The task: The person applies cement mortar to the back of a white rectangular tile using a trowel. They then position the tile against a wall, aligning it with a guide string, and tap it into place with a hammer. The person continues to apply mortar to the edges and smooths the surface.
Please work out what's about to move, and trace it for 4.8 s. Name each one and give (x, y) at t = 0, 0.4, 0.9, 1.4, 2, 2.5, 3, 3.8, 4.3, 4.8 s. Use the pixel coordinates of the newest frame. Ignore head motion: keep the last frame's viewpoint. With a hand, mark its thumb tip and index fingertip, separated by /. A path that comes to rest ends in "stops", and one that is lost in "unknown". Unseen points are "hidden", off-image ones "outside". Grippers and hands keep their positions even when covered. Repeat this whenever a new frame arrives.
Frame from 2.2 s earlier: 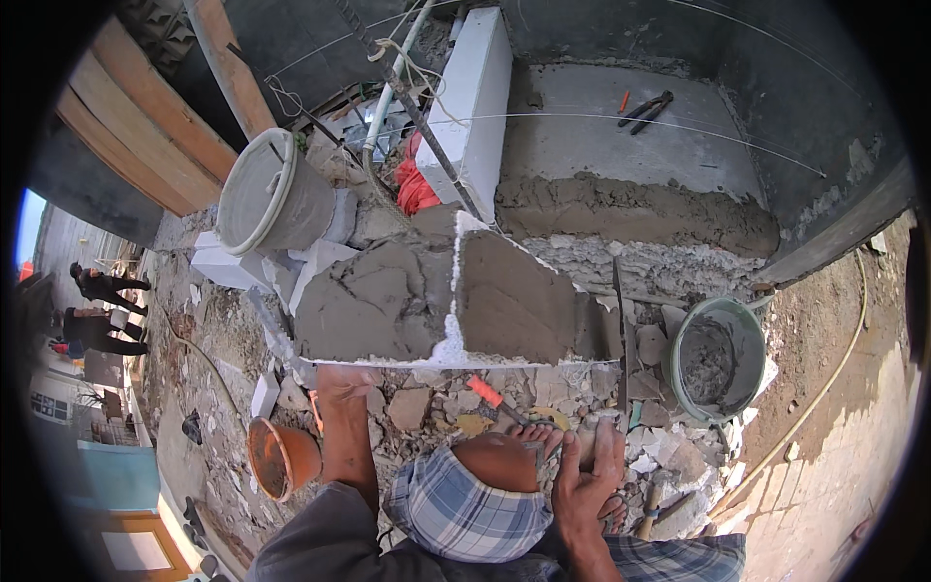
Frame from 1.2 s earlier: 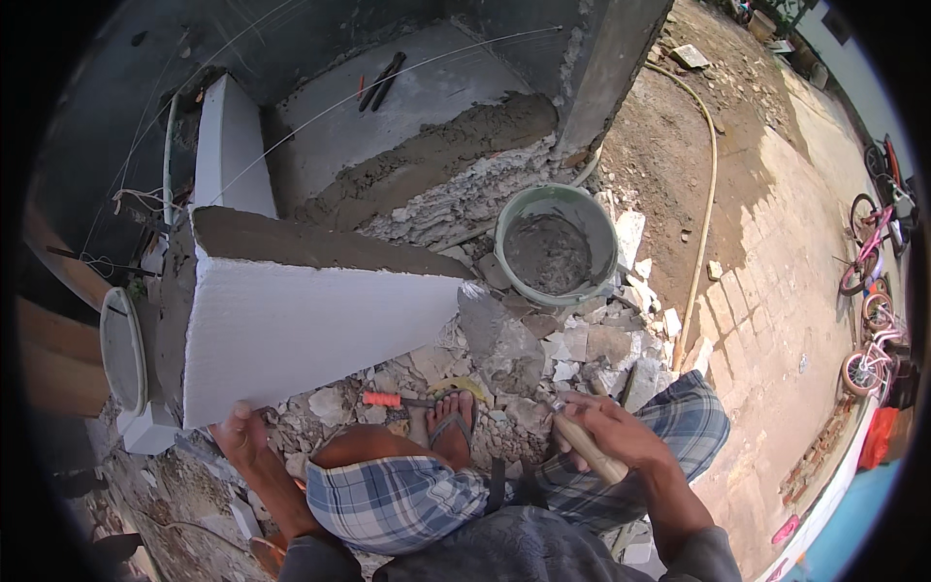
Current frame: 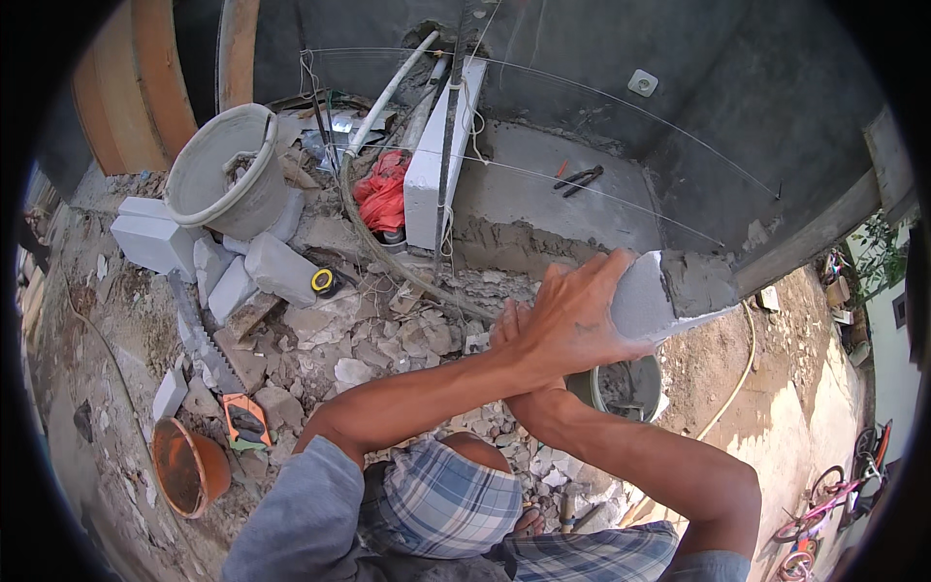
white rectangular block with mortared edges: (640, 308) (592, 323) (623, 339) (648, 335) (599, 308) (596, 264) (621, 252) (618, 238) (619, 246) (604, 266)
left hand: (636, 349)/(626, 262) (635, 343)/(609, 245) (518, 395)/(499, 339) (503, 388)/(497, 339) (504, 336)/(546, 270) (544, 275)/(578, 216) (512, 253)/(548, 193) (507, 242)/(534, 183) (502, 241)/(530, 188) (501, 250)/(520, 203)
right hand: (514, 376)/(503, 347) (575, 349)/(565, 322) (571, 352)/(561, 326) (620, 342)/(601, 306) (669, 359)/(672, 298) (675, 325)/(683, 264) (649, 298)/(651, 240) (638, 270)/(631, 217) (635, 275)/(628, 224) (694, 312)/(701, 270)

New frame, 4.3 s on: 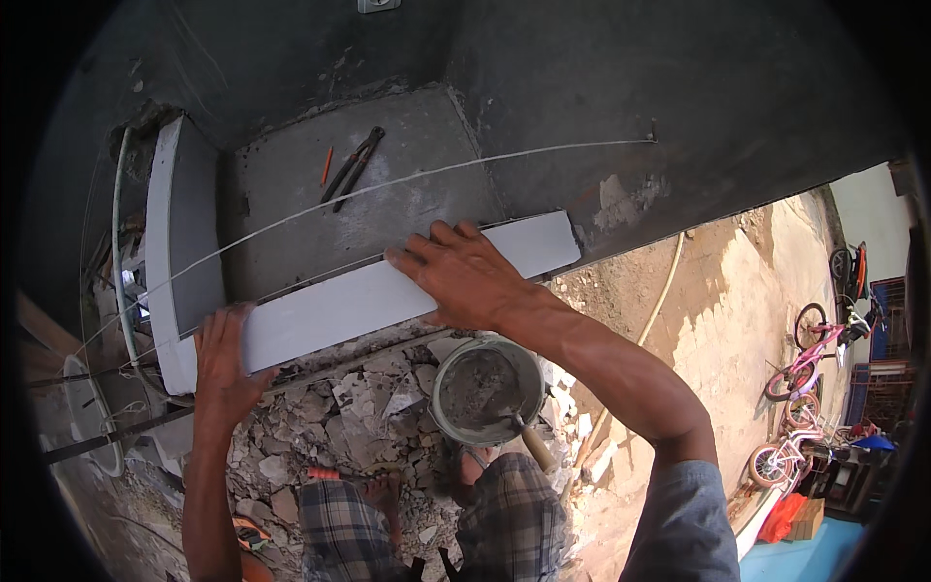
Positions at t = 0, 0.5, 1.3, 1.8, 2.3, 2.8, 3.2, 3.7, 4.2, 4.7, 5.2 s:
white rectangular block with mortared edges: (393, 291) (399, 325) (393, 324) (386, 327) (383, 328) (390, 325) (350, 336) (346, 340) (346, 337) (351, 334) (360, 318)
left hand: (267, 375)/(250, 309) (273, 377)/(258, 319) (279, 394)/(266, 331) (279, 391)/(266, 327) (279, 389)/(271, 322) (276, 382)/(273, 320) (280, 386)/(274, 322) (245, 381)/(210, 379) (247, 375)/(208, 377) (254, 371)/(211, 377) (465, 549)/(394, 515)
right hand: (430, 317)/(395, 252) (525, 348)/(525, 282) (505, 283)/(478, 254) (507, 280)/(480, 258) (515, 303)/(482, 258) (511, 283)/(485, 257) (518, 299)/(498, 253) (521, 303)/(503, 256) (522, 300)/(492, 251) (531, 300)/(500, 252) (527, 283)/(495, 237)

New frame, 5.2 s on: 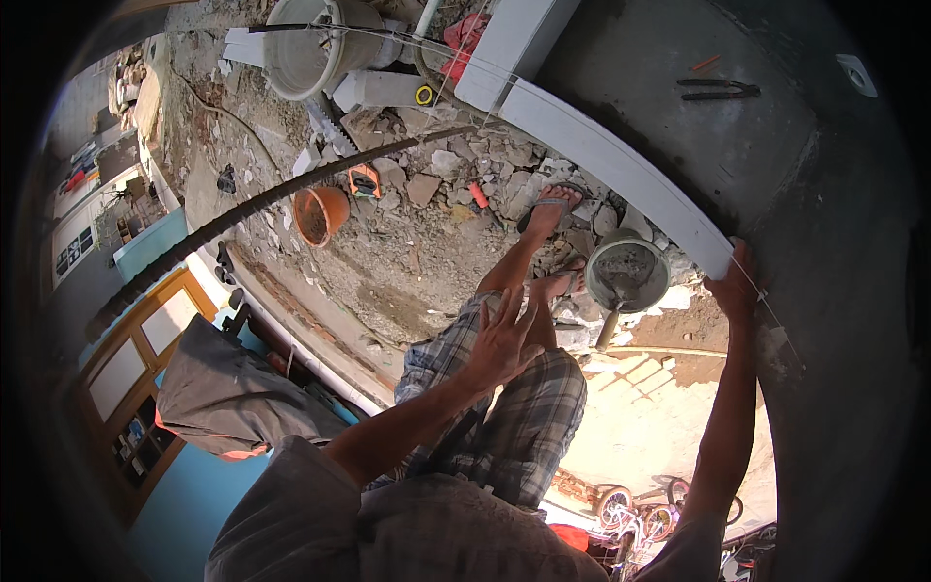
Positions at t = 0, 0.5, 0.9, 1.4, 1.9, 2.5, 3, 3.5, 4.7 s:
white rectangular block with mortared edges: (626, 167) (625, 159) (650, 181) stops
wooden-handled hammer with blue collar: (538, 332) (538, 332) (538, 332) (538, 332) (538, 332) (540, 330) (547, 324) (542, 320) (646, 273)
left hand: (541, 347)/(532, 295) (433, 372)/(431, 321) (359, 296)/(367, 249) (307, 341)/(319, 318) (271, 363)/(272, 352) (397, 92)/(400, 78) (483, 62)/(501, 37) (495, 77)/(529, 31) (518, 104)/(542, 51)
right hand: (712, 279)/(731, 241) (698, 272)/(734, 223) (620, 284)/(678, 297) (409, 349)/(430, 337) (440, 371)/(460, 364) (532, 328)/(542, 341) (547, 322)/(555, 332) (550, 318)/(555, 319) (637, 275)/(636, 267)

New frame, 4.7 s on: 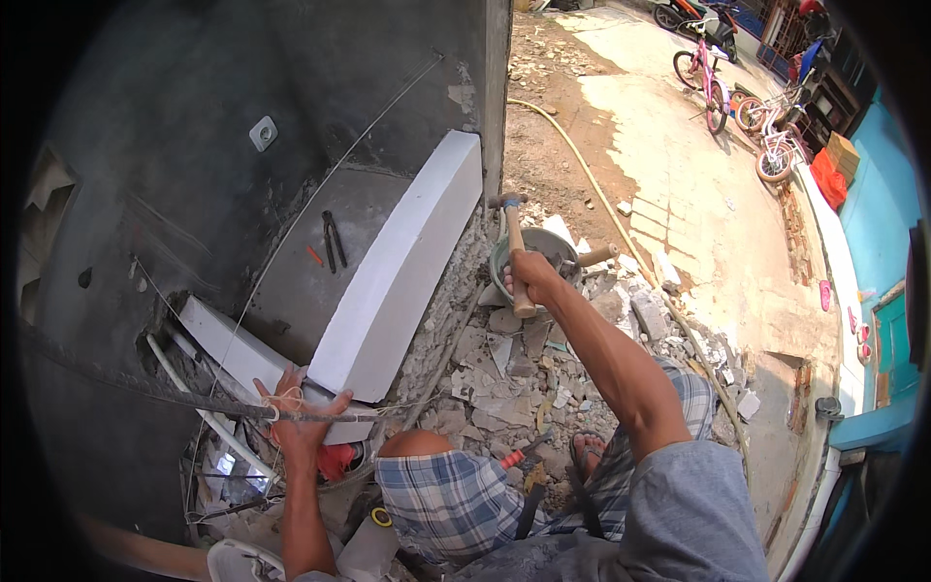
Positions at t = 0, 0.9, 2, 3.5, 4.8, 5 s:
wooden-handled hammer with blue collar: (516, 250) (503, 329) (464, 420) (424, 314) (485, 248) (483, 248)
left hand: (351, 395)/(300, 370) (359, 396)/(311, 368) (360, 412)/(314, 372) (359, 407)/(330, 383) (350, 410)/(322, 382) (345, 409)/(318, 384)
right hand: (516, 253)/(512, 260) (496, 335)/(495, 344) (477, 428)/(479, 445) (478, 351)/(488, 330) (477, 241)/(473, 254) (476, 241)/(474, 256)

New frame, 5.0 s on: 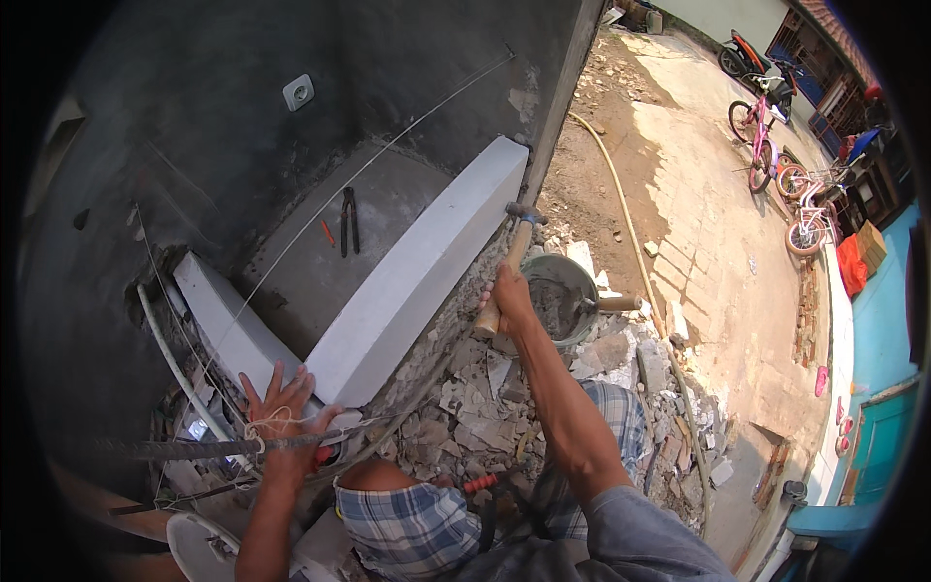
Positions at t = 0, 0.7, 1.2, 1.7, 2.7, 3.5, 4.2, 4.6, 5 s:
wooden-handled hammer with blue collar: (508, 266) (518, 266) (557, 199) (398, 371) (379, 359) (391, 358) (393, 366) (385, 362) (465, 254)
left hand: (331, 410)/(308, 381) (428, 287)/(419, 233) (434, 282)/(431, 231) (428, 276)/(429, 229) (431, 275)/(424, 229) (436, 271)/(426, 230) (428, 281)/(423, 232) (432, 284)/(421, 233) (425, 289)/(416, 236)
right hand: (503, 259)/(497, 274) (515, 257)/(512, 271) (567, 235)/(581, 231) (469, 409)/(470, 374) (456, 378)/(455, 349) (459, 372)/(461, 349) (460, 385)/(463, 361) (453, 384)/(463, 358) (514, 299)/(527, 280)

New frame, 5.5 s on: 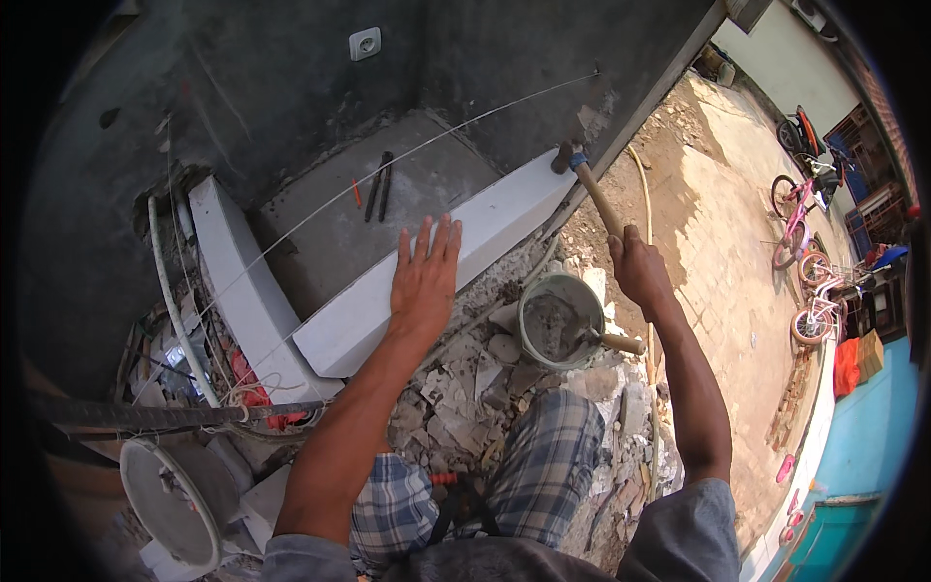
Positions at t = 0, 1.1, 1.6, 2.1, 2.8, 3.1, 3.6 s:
wooden-handled hammer with blue collar: (601, 207) (461, 331) (384, 349) (400, 357) (492, 415) (466, 460) (430, 460)
left hand: (443, 278)/(453, 223) (436, 284)/(438, 239) (418, 390)/(402, 337) (434, 403)/(415, 354) (305, 453)/(297, 439) (310, 414)/(287, 387) (358, 379)/(320, 296)
right hand: (613, 235)/(627, 242) (509, 394)/(520, 373) (442, 396)/(456, 376) (455, 404)/(464, 381) (480, 438)/(493, 434) (464, 459)/(464, 469) (421, 431)/(411, 443)

